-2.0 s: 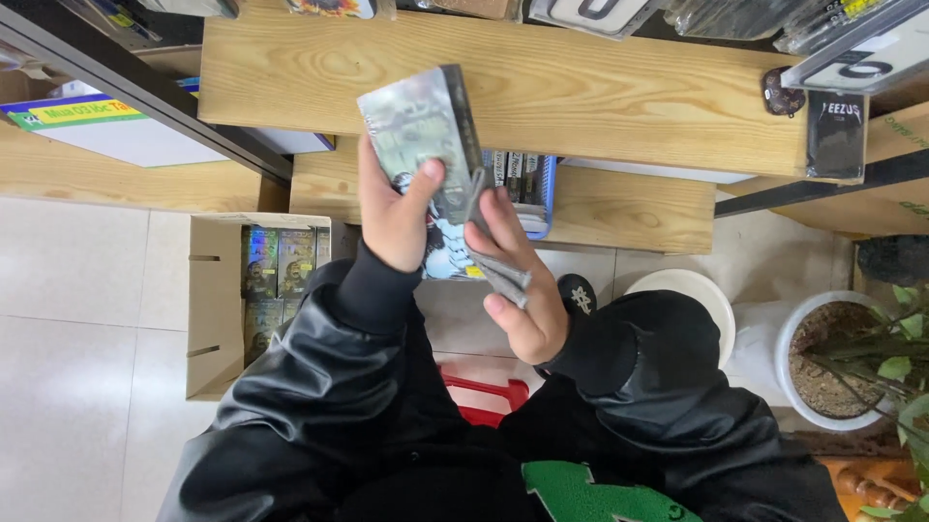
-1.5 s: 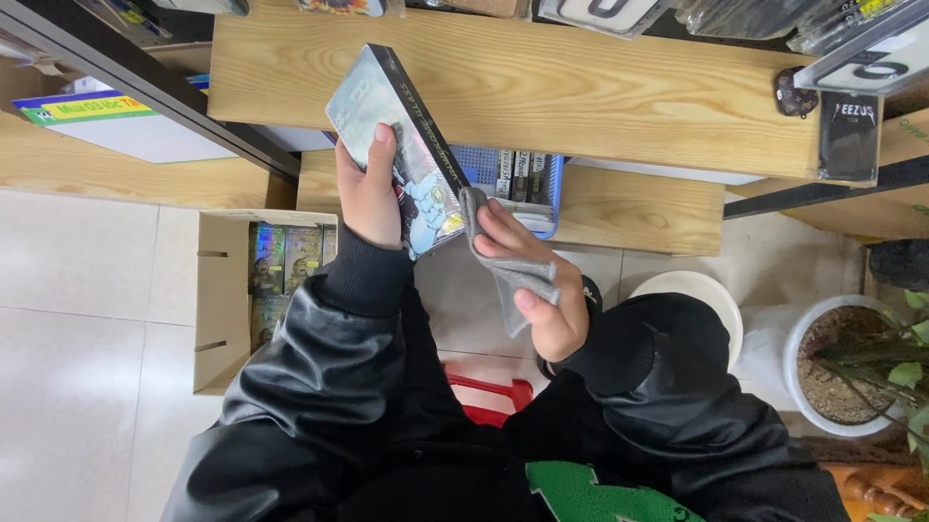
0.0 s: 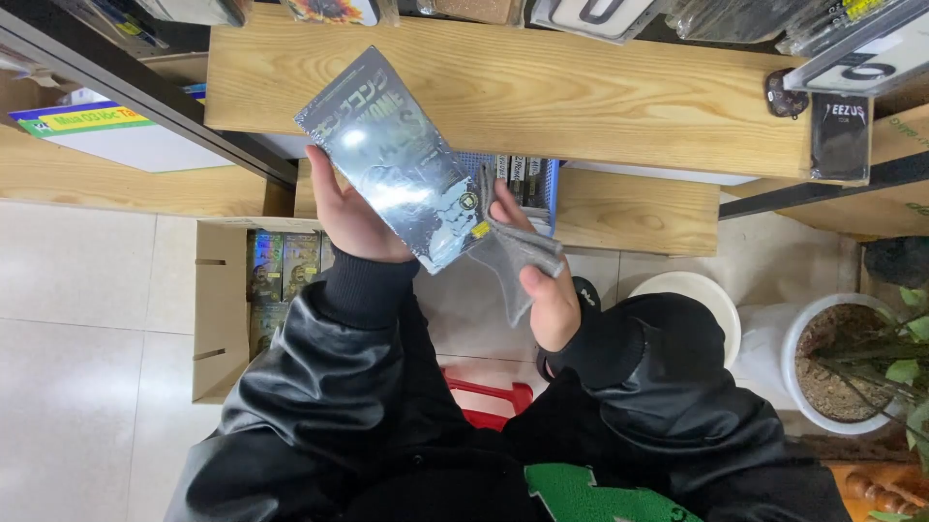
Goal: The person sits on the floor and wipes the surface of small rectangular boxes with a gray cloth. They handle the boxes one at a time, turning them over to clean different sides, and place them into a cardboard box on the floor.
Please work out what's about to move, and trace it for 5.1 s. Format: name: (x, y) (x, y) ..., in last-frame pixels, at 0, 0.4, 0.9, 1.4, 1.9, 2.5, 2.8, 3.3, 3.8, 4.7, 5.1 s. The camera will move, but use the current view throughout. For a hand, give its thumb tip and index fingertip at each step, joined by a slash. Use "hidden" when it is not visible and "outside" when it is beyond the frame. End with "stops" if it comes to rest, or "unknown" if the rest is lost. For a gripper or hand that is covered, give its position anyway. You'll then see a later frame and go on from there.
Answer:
black gorilla-print screen protector box: (392, 160) (382, 155) (505, 273) (491, 269) (427, 196) (496, 259) (475, 235) (439, 194) (502, 271) (499, 237) (497, 268)
gray cloth: (512, 252) (532, 229) (523, 215) (517, 222) (456, 283) (517, 195) (493, 234) (468, 291) (530, 215) (572, 204) (527, 211)
left hand: (320, 143)/(379, 105) (318, 142)/(374, 100) (492, 217)/(512, 173) (475, 208)/(497, 179) (351, 141)/(430, 126) (485, 197)/(501, 160) (447, 188)/(473, 156) (366, 142)/(431, 131) (484, 213)/(493, 167) (465, 188)/(464, 138) (483, 212)/(490, 159)
right hand: (525, 266)/(494, 205) (579, 193)/(534, 175) (497, 287)/(515, 186) (491, 294)/(490, 213) (449, 356)/(408, 311) (528, 252)/(520, 157) (468, 304)/(467, 221) (453, 361)/(427, 295) (504, 280)/(504, 200) (592, 242)/(559, 163) (510, 271)/(518, 189)

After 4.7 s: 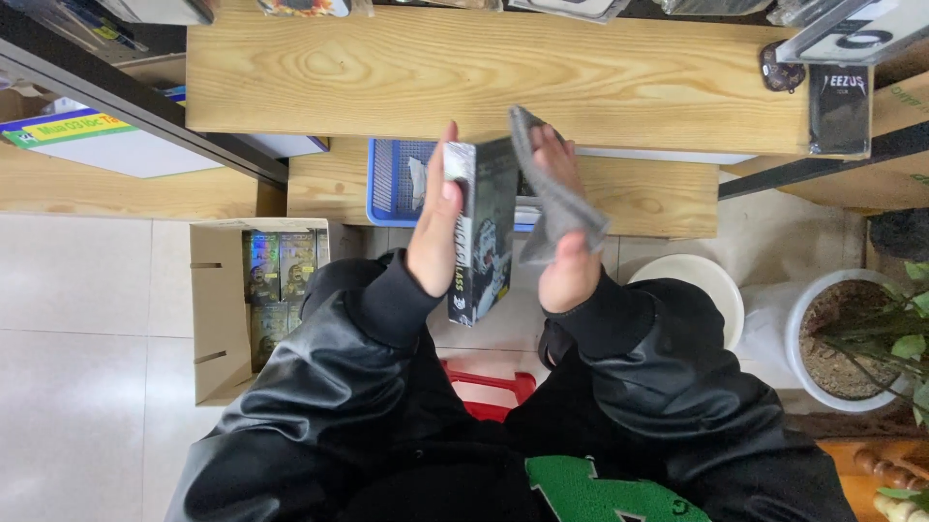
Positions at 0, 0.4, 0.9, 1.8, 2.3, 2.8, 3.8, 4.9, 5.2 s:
black gorilla-print screen protector box: (482, 229) (481, 260) (402, 175) (493, 219) (508, 259) (510, 264) (504, 223) (521, 249) (531, 250)
gray cloth: (552, 191) (504, 202) (439, 275) (598, 217) (552, 251) (547, 277) (548, 248) (564, 226) (576, 204)
left hand: (443, 180)/(443, 128) (463, 204)/(469, 148) (326, 140)/(397, 112) (471, 253)/(487, 154) (509, 318)/(532, 202) (510, 320)/(541, 213) (513, 282)/(504, 165) (524, 309)/(523, 196) (518, 320)/(529, 201)
right hand: (574, 230)/(537, 150) (491, 264)/(493, 179) (432, 350)/(391, 305) (630, 249)/(596, 159) (570, 335)/(521, 262) (554, 354)/(505, 293) (582, 310)/(537, 230) (584, 275)/(532, 210) (591, 217)/(545, 179)

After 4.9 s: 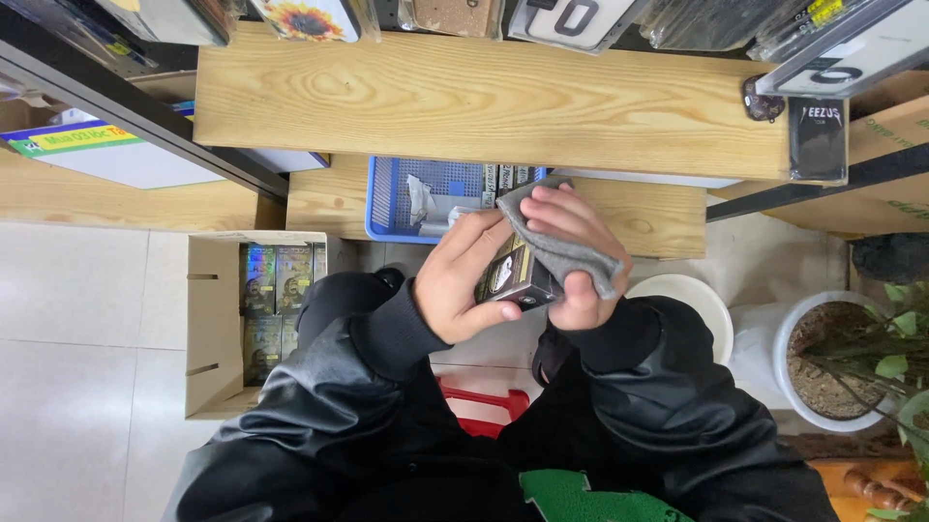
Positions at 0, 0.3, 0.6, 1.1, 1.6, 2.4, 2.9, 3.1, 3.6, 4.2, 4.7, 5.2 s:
black gorilla-print screen protector box: (518, 261) (527, 262) (520, 270) (415, 186) (451, 195) (424, 201) (432, 194) (444, 198) (436, 192) (441, 198) (438, 205) (409, 184)
gray cloth: (559, 239) (578, 221) (564, 212) (553, 216) (582, 216) (563, 252) (588, 226) (595, 218) (537, 259) (581, 215) (584, 218) (544, 263)
left hand: (520, 319)/(520, 211) (515, 329)/(526, 216) (504, 347)/(516, 217) (348, 182)/(379, 133) (448, 229)/(441, 177) (452, 237)/(361, 136) (427, 217)/(440, 181) (405, 193)/(444, 172) (385, 182)/(437, 164) (386, 184)/(442, 160) (422, 219)/(438, 189) (404, 211)/(406, 171)
right hand: (578, 286)/(529, 224) (585, 231)/(542, 196) (589, 209)/(559, 194) (590, 169)/(545, 158) (622, 190)/(554, 151) (582, 253)/(538, 183) (599, 244)/(555, 159) (621, 234)/(564, 144) (533, 332)/(502, 240) (602, 234)/(568, 165) (589, 243)/(562, 171) (553, 312)/(530, 222)

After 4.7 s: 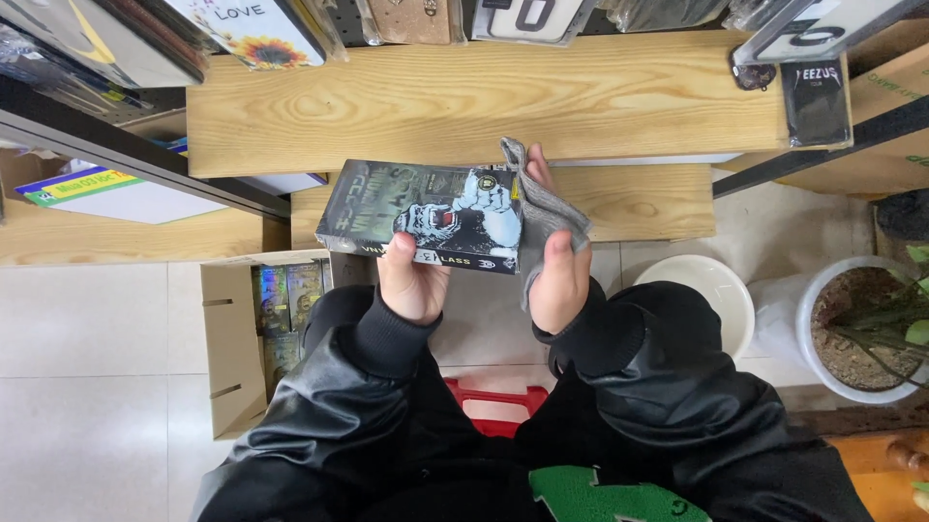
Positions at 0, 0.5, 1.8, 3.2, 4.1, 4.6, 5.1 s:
black gorilla-print screen protector box: (421, 215) (388, 198) (351, 195) (388, 205) (452, 175) (447, 178) (437, 174)
gray cloth: (544, 218) (508, 267) (555, 188) (672, 116) stops
left hand: (406, 231)/(420, 199) (386, 225)/(384, 185) (412, 229)/(343, 180) (316, 177)/(385, 158) (402, 185)/(397, 169) (395, 179)/(374, 168) (386, 178)/(345, 160)
right hand: (562, 240)/(531, 170) (532, 312)/(504, 224) (607, 143)/(555, 140) (605, 120)/(610, 159) (506, 202)/(526, 178) (522, 204)/(528, 165) (523, 219)/(528, 141)

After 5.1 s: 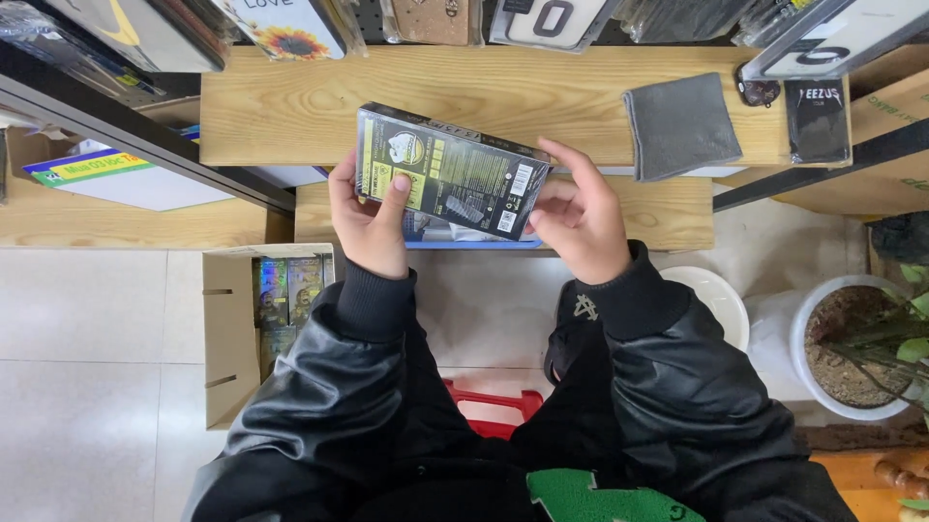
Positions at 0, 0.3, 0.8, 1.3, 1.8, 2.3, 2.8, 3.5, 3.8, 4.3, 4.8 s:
black gorilla-print screen protector box: (451, 171) (440, 177) (431, 180) (421, 176) (404, 176) (428, 179) (306, 160) (417, 106) (409, 110) (404, 106) (394, 105)
stack of white-sleeved screen protectors: hidden hidden hidden hidden hidden (515, 207) (519, 170) (577, 129) (564, 133) (551, 136) (545, 132)
left hand: (401, 173)/(362, 153) (411, 188)/(381, 162) (434, 190)/(447, 177) (400, 175)/(435, 175) (426, 205)/(419, 184) (472, 224)/(438, 193) (349, 175)/(326, 169) (408, 104)/(379, 94) (400, 112)/(373, 81) (432, 112)/(395, 86) (458, 129)/(427, 92)
right hand: (534, 219)/(542, 143) (527, 230)/(530, 163) (540, 230)/(534, 159) (506, 255)/(472, 249) (524, 214)/(516, 186) (551, 177)/(504, 188) (562, 159)/(555, 160) (631, 126)/(620, 137) (618, 138)/(597, 124) (602, 145)/(585, 133) (595, 135)/(588, 137)

